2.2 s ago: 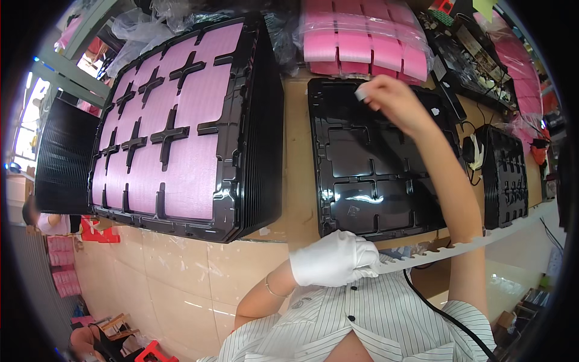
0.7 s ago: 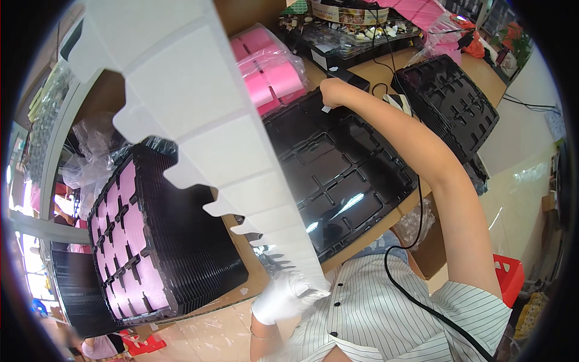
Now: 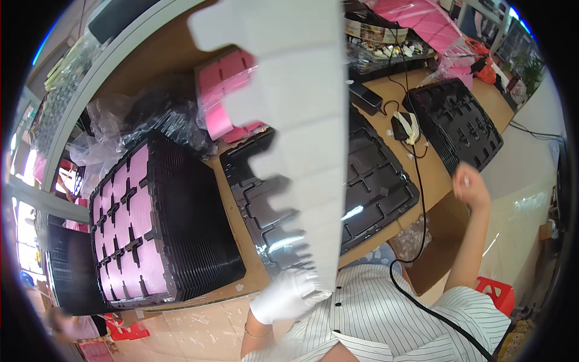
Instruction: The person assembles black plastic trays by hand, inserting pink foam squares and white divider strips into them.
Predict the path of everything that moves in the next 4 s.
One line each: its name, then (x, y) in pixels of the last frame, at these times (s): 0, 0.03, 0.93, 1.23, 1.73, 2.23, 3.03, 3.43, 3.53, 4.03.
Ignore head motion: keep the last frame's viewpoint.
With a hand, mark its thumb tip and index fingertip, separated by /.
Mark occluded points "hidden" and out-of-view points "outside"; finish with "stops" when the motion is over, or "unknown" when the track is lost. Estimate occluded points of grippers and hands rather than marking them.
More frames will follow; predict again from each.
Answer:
long white notched strip: (308, 154) (320, 152) (312, 154) stops
black plastic tray: (351, 179) (351, 179) (351, 179) (351, 179) (351, 179) (351, 179) (351, 179) (351, 179) (351, 179) (308, 167)
pink slotted foam sheet: (233, 95) (233, 95) (247, 84) (242, 87) (268, 117) (325, 176) (326, 179) (327, 179) (327, 179) (303, 177)
left hand: (326, 297)/(325, 286) (328, 297)/(328, 285) (298, 190)/(293, 185) (296, 123)/(284, 103) (298, 136)/(293, 128) (281, 222)/(246, 204) (264, 167)/(248, 155) (290, 252)/(277, 231) (275, 254)/(256, 236) (238, 268)/(199, 243)
right hand: (446, 175)/(453, 173) (451, 196)/(456, 194) (285, 101)/(278, 92) (269, 69)/(270, 65) (334, 114)/(330, 111) (392, 175)/(393, 153) (349, 121)/(348, 113) (411, 196)/(398, 190) (420, 182)/(402, 173) (451, 164)/(430, 146)

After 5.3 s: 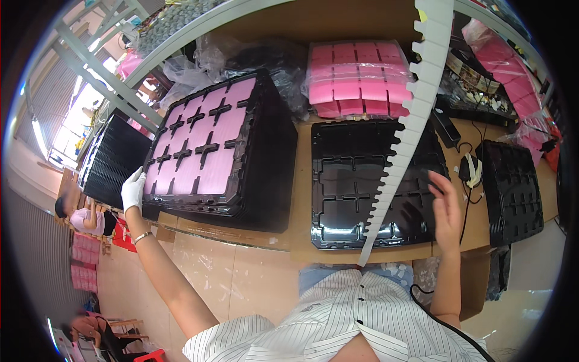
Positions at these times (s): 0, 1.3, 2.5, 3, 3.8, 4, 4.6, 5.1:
long white notched strip: (409, 140) (344, 154) (331, 138) (321, 127) (342, 144) (340, 151) (308, 160) (362, 163)
small white adhesive tab: hidden hidden (331, 202) (335, 144) stops
small white adhesive tab: hidden hidden hidden hidden (338, 206) (332, 207) (337, 225) hidden
left hand: (142, 173)/(140, 167) (340, 200)/(335, 203) (306, 185)/(305, 195) (316, 178)/(321, 182) (333, 191)/(333, 199) (328, 196)/(327, 208) (299, 202)/(304, 208) (339, 201)/(332, 208)
right hand: (436, 199)/(433, 175) (350, 228)/(345, 222) (323, 200)/(325, 198) (377, 177)/(377, 173) (339, 212)/(340, 207) (339, 211)/(340, 205) (345, 222)/(348, 214) (344, 222)/(345, 215)

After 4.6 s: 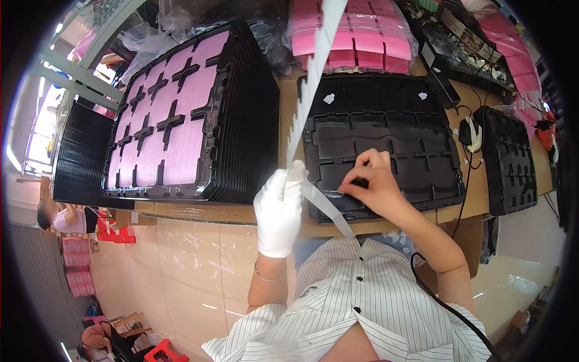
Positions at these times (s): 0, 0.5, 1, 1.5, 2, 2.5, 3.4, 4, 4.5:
long white notched strip: (301, 118) (368, 121) (385, 120) (357, 124) (356, 129) (353, 125) (448, 215) (439, 197) (435, 153)
small white adhesive tab: (337, 193) hidden hidden hidden hidden hidden (343, 192) (346, 194) (365, 152)
small white adhesive tab: hidden hidden (372, 188) (435, 177) (434, 176) (434, 178) hidden hidden hidden
left hand: (295, 169)/(300, 176) (344, 166)/(335, 175) (377, 175)/(376, 170) (369, 184)/(370, 178) (369, 197)/(376, 188) (376, 195)/(376, 186) (377, 265)/(375, 254) (368, 252)/(368, 245) (370, 253)/(363, 249)
right hand: (345, 188)/(348, 179) (349, 191)/(349, 182) (374, 193)/(377, 188) (439, 179)/(442, 171) (438, 174)/(444, 174) (438, 176)/(442, 174) (349, 190)/(349, 186) (349, 189)/(355, 186) (365, 148)/(364, 149)

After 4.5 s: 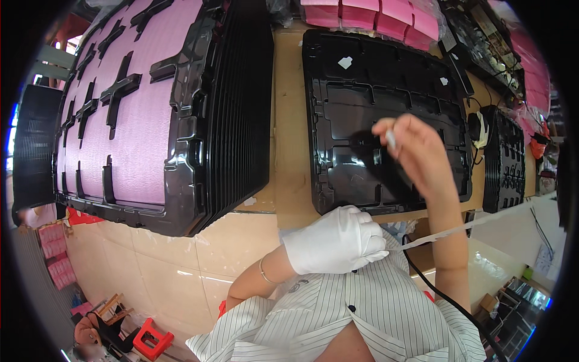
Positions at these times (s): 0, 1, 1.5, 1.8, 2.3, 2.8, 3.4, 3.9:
left hand: (382, 254)/(374, 248) (380, 254)/(376, 248) (379, 252)/(375, 245) (379, 251)/(373, 245) (371, 247)/(372, 239) (377, 244)/(372, 236) (369, 241)/(374, 234) (379, 241)/(376, 232)
right hand: (390, 134)/(389, 134) (346, 62)/(354, 65) (338, 64)/(344, 62) (407, 44)/(399, 42) (442, 78)/(442, 75) (423, 69)/(424, 66) (425, 75)/(425, 71) (453, 235)/(454, 235)

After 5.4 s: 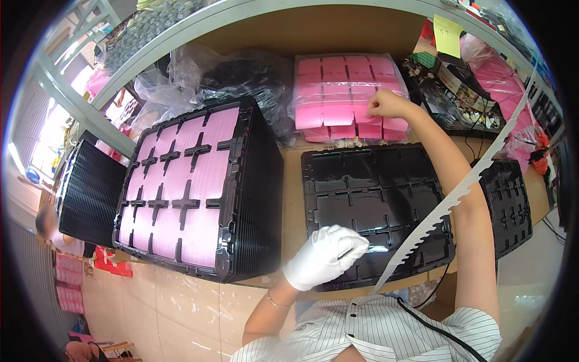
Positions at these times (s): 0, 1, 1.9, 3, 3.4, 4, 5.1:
pink slotted foam sheet: (348, 98) (347, 96) (374, 188) (373, 211) stops
left hand: (363, 252)/(362, 249) (375, 134)/(370, 109) (334, 226)/(312, 201) (321, 243)/(316, 230) (339, 246)/(331, 226) (327, 270)/(342, 257) (333, 270)/(334, 248)
right hand: (370, 118)/(375, 115) (370, 80)/(374, 79) (439, 215)/(442, 205) (441, 236)/(444, 228) (444, 236)/(447, 224) (448, 233)/(448, 227) (442, 253)/(436, 240)

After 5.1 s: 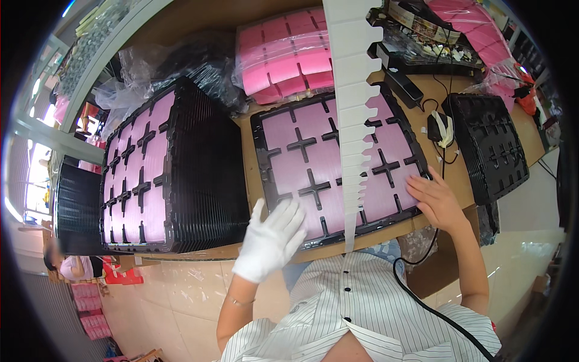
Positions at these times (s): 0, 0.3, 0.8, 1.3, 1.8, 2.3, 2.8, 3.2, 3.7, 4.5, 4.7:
long white notched strip: (355, 131) (355, 131) (355, 131) (355, 131) (362, 138) (303, 152) (201, 157) (223, 145) (270, 128) (264, 131) (270, 132)
black plastic tray: (338, 167) (339, 168) (209, 147) (146, 166) (134, 174) stops
pink slotted foam sheet: (337, 165) (337, 164) (210, 143) (145, 165) (132, 173) stops
small white adhesive tab: hidden hidden hidden hidden hidden hidden (272, 157) (271, 139) (275, 134) stops
small white adhesive tab: hidden hidden hidden hidden hidden hidden hidden hidden (293, 170) (367, 107) (367, 107)
left hand: (300, 231)/(297, 207) (286, 225)/(263, 206) (119, 238)/(107, 223) (100, 217)/(97, 210) (229, 237)/(199, 212) (326, 198)/(322, 191) (254, 201)/(252, 196) (258, 187)/(260, 187) (293, 163)/(291, 161) (287, 173)/(286, 175) (287, 163)/(285, 165)
right hand: (423, 198)/(414, 185) (440, 174)/(430, 155) (461, 179)/(458, 154) (458, 175)/(444, 152) (354, 218)/(356, 200) (332, 214)/(331, 203) (286, 156)/(287, 151) (276, 145)/(277, 141) (309, 175)/(310, 172) (314, 151)/(314, 142) (297, 180)/(299, 171)

